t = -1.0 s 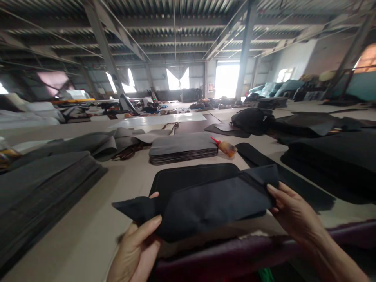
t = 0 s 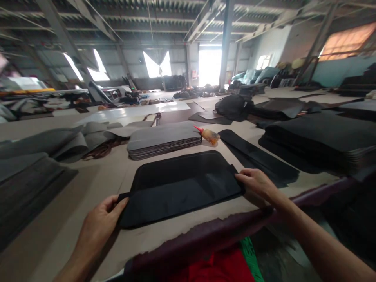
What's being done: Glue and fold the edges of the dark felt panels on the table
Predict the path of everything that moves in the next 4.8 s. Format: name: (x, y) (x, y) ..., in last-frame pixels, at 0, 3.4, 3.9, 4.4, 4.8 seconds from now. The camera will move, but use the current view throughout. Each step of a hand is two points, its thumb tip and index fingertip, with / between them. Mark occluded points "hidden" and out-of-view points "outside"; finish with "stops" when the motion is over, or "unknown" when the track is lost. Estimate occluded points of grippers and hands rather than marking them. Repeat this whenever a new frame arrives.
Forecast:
long black fabric strip: (179, 198) (193, 199) (196, 200) (194, 198) (191, 198)

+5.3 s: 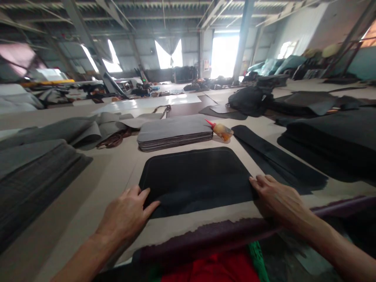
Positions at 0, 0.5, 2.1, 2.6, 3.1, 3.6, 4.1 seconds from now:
long black fabric strip: (203, 196) (195, 195) (194, 199) stops
glue bottle with red nozzle: (222, 131) (222, 131) (222, 131) (227, 125) (200, 150) (151, 194) (141, 195)
left hand: (156, 200)/(150, 193) (183, 210)/(181, 185) unknown
right hand: (262, 189)/(249, 180) (216, 199)/(207, 182) (223, 139)/(232, 127) (224, 132)/(230, 127) unknown

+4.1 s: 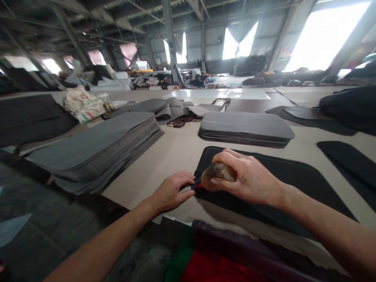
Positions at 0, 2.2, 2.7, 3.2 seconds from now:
glue bottle with red nozzle: (215, 176) outside outside outside
right hand: (214, 179)/(215, 169) outside outside (374, 207)/(365, 195)

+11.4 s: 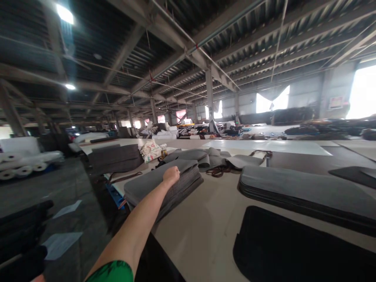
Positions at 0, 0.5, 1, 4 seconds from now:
grey felt sheet: (159, 175) (173, 184) (202, 201) (265, 189)

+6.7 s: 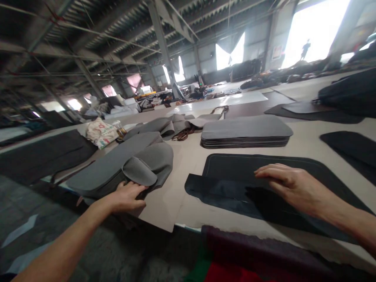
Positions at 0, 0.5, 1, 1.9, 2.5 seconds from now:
long black fabric strip: (250, 197) (250, 197) (253, 196) (251, 198) (266, 204)
right hand: (271, 181)/(256, 180) outside outside (365, 214)/(366, 211) unknown

